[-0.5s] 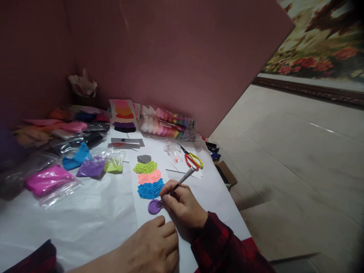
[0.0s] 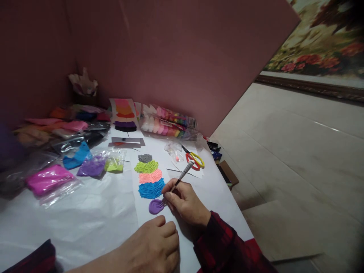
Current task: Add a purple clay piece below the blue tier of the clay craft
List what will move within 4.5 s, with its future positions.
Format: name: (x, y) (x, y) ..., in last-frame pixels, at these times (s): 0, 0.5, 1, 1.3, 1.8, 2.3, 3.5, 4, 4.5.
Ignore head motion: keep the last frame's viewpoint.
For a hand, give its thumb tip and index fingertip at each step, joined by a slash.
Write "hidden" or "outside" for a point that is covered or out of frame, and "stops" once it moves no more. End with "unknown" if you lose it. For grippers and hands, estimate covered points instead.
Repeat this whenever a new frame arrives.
metal fork: (177, 183) (178, 180) (181, 178) (188, 178) (176, 183) (178, 179) stops
right hand: (166, 194)/(164, 194) (169, 190)/(168, 188) (171, 185)/(171, 183) (172, 183)/(173, 183) (163, 192)/(161, 193) (166, 190)/(165, 190) (165, 188)/(165, 188) (166, 190)/(164, 189) (170, 186)/(168, 185)

